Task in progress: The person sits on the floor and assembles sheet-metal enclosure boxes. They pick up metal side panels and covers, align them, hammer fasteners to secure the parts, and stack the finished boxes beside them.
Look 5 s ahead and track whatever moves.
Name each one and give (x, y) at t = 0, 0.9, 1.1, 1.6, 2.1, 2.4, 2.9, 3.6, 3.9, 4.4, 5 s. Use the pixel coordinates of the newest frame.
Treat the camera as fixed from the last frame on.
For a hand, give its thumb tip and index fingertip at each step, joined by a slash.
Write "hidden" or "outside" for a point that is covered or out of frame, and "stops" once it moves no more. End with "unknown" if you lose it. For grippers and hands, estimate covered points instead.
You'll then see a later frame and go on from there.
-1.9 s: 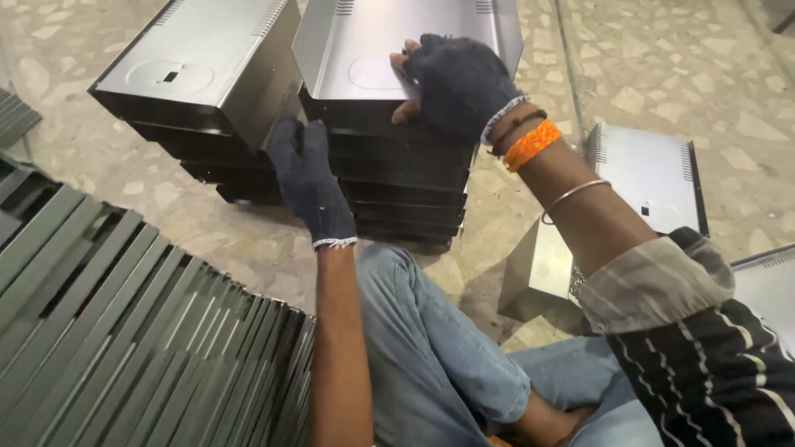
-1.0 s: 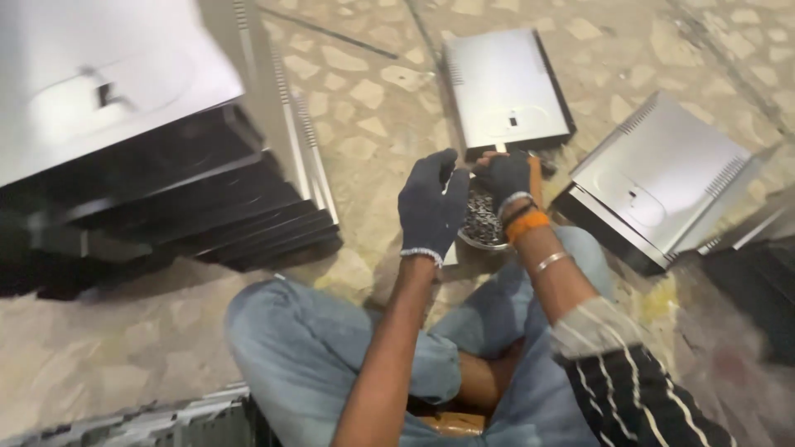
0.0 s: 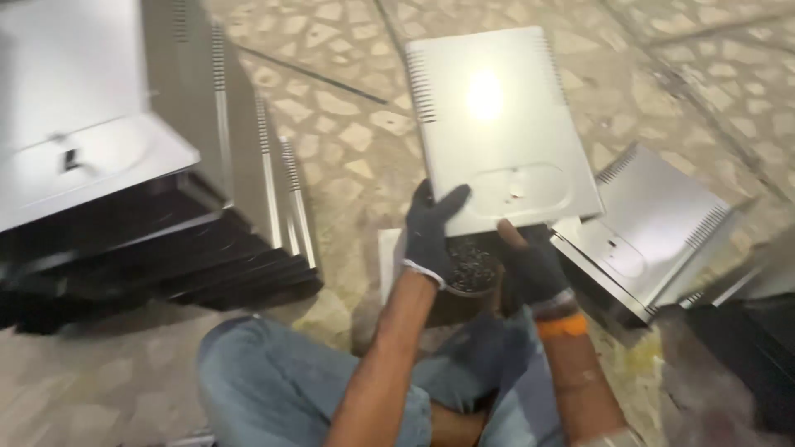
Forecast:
silver vented sheet-metal enclosure cover: (499, 130) (97, 142) outside outside outside outside outside (56, 148) (53, 146) outside outside
left hand: (465, 190)/(455, 172) outside outside outside outside (88, 283)/(73, 258) (82, 261)/(60, 253) outside outside outside outside
right hand: (497, 220)/(492, 201) (305, 62)/(285, 57) (184, 74)/(180, 81) (154, 90)/(164, 74) (250, 131)/(246, 121) (228, 234)/(250, 170) (216, 244)/(219, 179) (226, 148)/(197, 135) (166, 110)/(145, 106) outside outside

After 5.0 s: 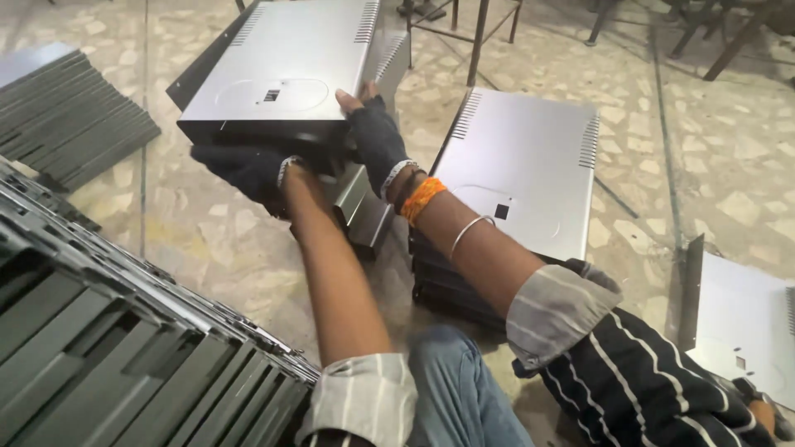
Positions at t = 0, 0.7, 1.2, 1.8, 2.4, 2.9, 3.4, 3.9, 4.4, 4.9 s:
silver vented sheet-metal enclosure cover: (292, 65) (280, 54) (290, 38) (299, 67) stops
assembled silver sheet-metal box: (519, 171) (519, 171) (519, 171) (560, 171) (574, 195) (569, 194) (639, 135) outside outside outside
left hand: (231, 149)/(211, 163) (267, 83)/(238, 92) (301, 127)/(272, 120) (423, 183)/(426, 170) (413, 206)/(413, 201) (421, 220)/(424, 205) (385, 153)/(385, 139) outside (283, 112)/(269, 97) (323, 140)/(303, 119)
right hand: (343, 90)/(363, 79) (314, 116)/(357, 72) (311, 102)/(355, 97) (551, 207)/(596, 167) (612, 211)/(577, 208) (598, 219)/(566, 209) (633, 187)/(594, 175) outside outside/(402, 24) (304, 51)/(322, 51)

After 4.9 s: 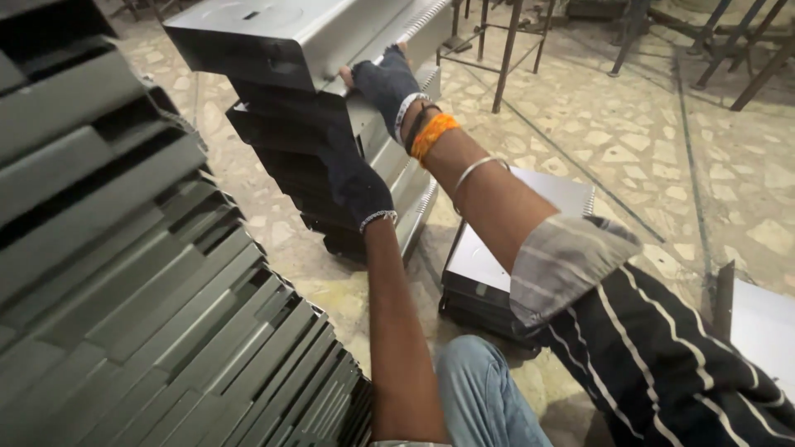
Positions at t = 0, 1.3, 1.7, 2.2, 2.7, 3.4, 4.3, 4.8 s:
stack of silver sheet-metal boxes: (497, 255) (511, 215) (444, 172) (440, 184) (448, 179) (440, 176) (437, 168) (433, 174)
left hand: (353, 153)/(336, 135) (533, 251)/(505, 222) (475, 218)/(448, 201) (375, 201)/(343, 210) (390, 153)/(311, 158) (360, 134)/(327, 137) (335, 242)/(332, 224) (355, 226)/(355, 222)
right hand: (345, 78)/(359, 78) (539, 277)/(520, 274) (485, 232)/(465, 240) (482, 264)/(485, 249) (473, 286)/(499, 243) (473, 283)/(495, 239) (471, 278)/(484, 239) (460, 269)/(489, 229)

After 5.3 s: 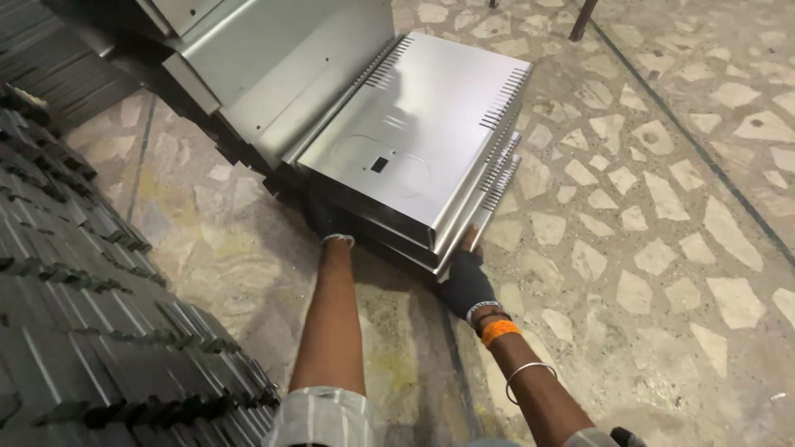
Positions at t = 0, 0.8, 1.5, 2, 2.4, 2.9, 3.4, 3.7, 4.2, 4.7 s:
stack of silver sheet-metal boxes: (412, 137) (366, 114) (379, 116) (409, 205) stops
left hand: (316, 180)/(324, 168) (301, 181)/(294, 178) (431, 273)/(401, 256) (458, 276)/(426, 270) outside outside outside outside outside outside
right hand: (431, 282)/(483, 228) (386, 250)/(439, 202) (411, 272)/(442, 214) outside/(629, 422) outside outside outside outside outside outside

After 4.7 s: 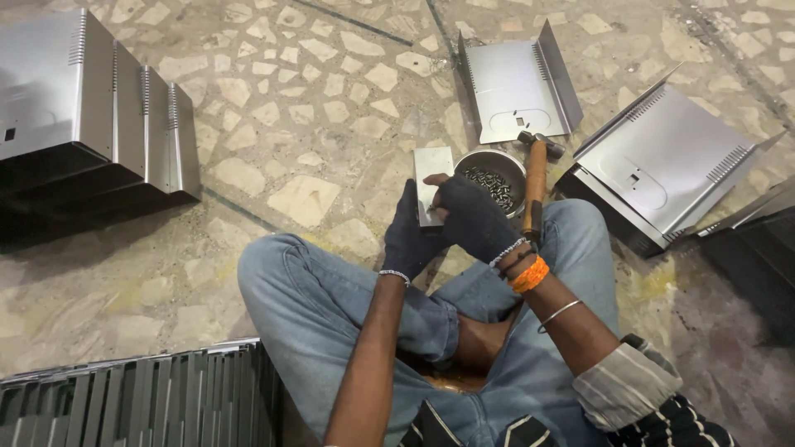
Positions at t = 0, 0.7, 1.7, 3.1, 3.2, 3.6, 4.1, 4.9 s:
U-shaped sheet-metal panel with rivets: (514, 89) (514, 89) (514, 89) (407, 54) (404, 67) (430, 90) (299, 62) (258, 173)
rectangular steel block: (432, 186) (432, 187) (445, 183) (443, 220) stops
left hand: (459, 231)/(412, 182) (453, 222)/(409, 183) (469, 237)/(414, 180) (375, 119)/(378, 101) (371, 123)/(370, 102) (382, 138)/(371, 115) (250, 94)/(257, 77) (308, 171)/(303, 165)
right hand: (441, 210)/(433, 195) (440, 209)/(428, 175) (467, 179)/(474, 165) (556, 71)/(551, 78) (576, 101)/(556, 94) (541, 170)/(527, 140) (457, 144)/(469, 108) (422, 225)/(417, 205)

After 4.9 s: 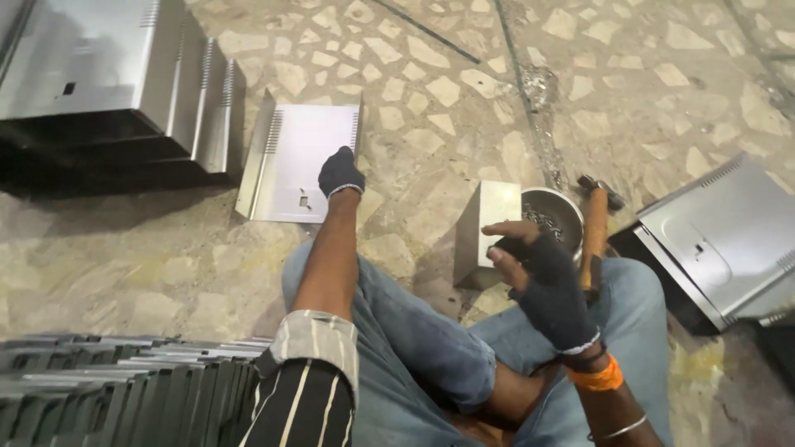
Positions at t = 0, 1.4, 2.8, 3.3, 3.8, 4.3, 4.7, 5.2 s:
U-shaped sheet-metal panel with rivets: (306, 161) (321, 163) stops
U-shaped vented sheet-metal panel: (723, 236) (694, 151) (499, 164) (498, 172) (499, 174) (500, 175) (494, 174) (492, 178)
left hand: (355, 169)/(351, 161) (628, 222)/(650, 227) (447, 205)/(446, 176) (445, 209)/(443, 177) (446, 210)/(444, 181) (446, 210)/(444, 182) (444, 213)/(441, 184) (444, 211)/(442, 189)
right hand: (492, 256)/(489, 235) (712, 272)/(705, 248) (566, 265)/(586, 228) (560, 267)/(580, 231) (562, 266)/(581, 233) (565, 264)/(577, 233) (566, 263)/(576, 231) (572, 259)/(579, 238)

